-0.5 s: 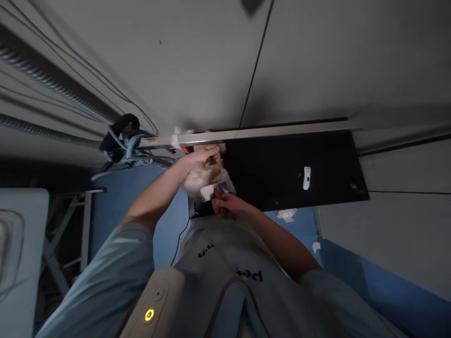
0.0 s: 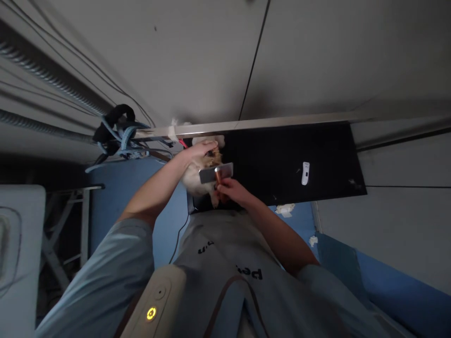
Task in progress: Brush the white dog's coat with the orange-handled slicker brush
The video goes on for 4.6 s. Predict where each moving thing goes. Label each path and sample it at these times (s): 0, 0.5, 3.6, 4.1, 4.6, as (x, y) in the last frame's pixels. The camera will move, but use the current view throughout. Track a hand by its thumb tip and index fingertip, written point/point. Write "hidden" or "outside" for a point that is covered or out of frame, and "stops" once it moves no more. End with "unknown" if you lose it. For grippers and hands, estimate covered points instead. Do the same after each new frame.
orange-handled slicker brush: (218, 175) (215, 195) (236, 164) (228, 169) (251, 166)
left hand: (220, 145)/(216, 152) (219, 146)/(217, 154) (232, 147)/(230, 151) stops
right hand: (213, 193)/(216, 195) (212, 200)/(215, 203) (241, 172)/(243, 175) (242, 175)/(243, 178) (248, 173)/(251, 176)

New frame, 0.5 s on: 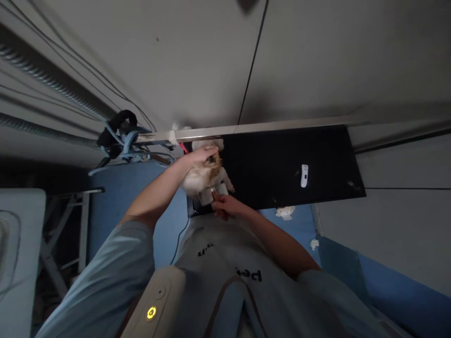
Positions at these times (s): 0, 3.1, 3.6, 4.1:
orange-handled slicker brush: (214, 195) (235, 164) (227, 169) (250, 166)
left hand: (219, 147)/(216, 154) (232, 148)/(229, 152) stops
right hand: (212, 200)/(215, 203) (240, 173)/(242, 176) (241, 176)/(242, 178) (247, 174)/(250, 177)

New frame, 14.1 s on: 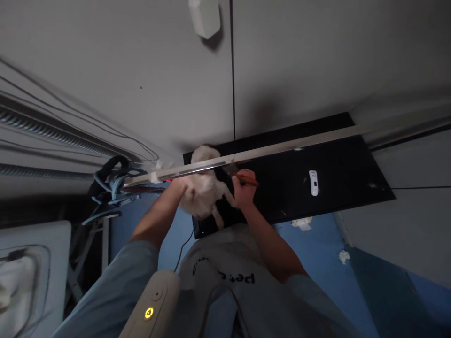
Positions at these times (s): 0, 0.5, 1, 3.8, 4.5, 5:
orange-handled slicker brush: (237, 174) (212, 211) (197, 199) (217, 213) (184, 209) (196, 199)
small white dog: hidden (198, 187) (192, 189) (185, 200) (189, 202) (192, 203)
right hand: (224, 181)/(226, 181) (218, 219)/(217, 223) (195, 224)/(194, 228) (204, 230)/(205, 230) (185, 216)/(184, 215) (195, 204)/(196, 201)

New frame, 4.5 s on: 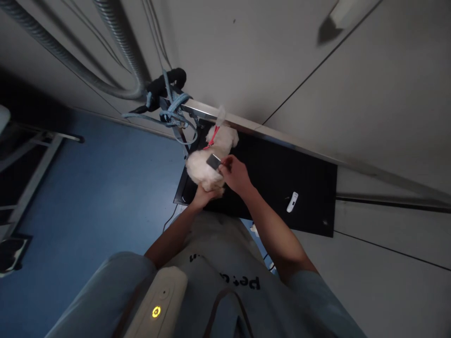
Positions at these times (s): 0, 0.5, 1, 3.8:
orange-handled slicker brush: (218, 163) (229, 162) (221, 174) hidden
small white dog: (214, 161) (215, 164) (216, 159) (218, 187)
right hand: (216, 170)/(215, 169) (226, 165)/(228, 163) (228, 168)/(229, 170) unknown

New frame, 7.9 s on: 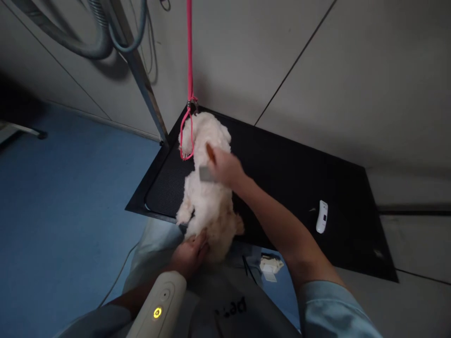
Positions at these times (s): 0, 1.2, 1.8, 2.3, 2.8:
orange-handled slicker brush: hidden (229, 201) (214, 214) (201, 228) (196, 231)
small white dog: (210, 186) (204, 190) (197, 185) (200, 191) (201, 190)
left hand: (206, 245)/(207, 231) (203, 248)/(204, 240) (152, 215)/(153, 207) (161, 226)/(169, 219) (174, 223)/(175, 222)

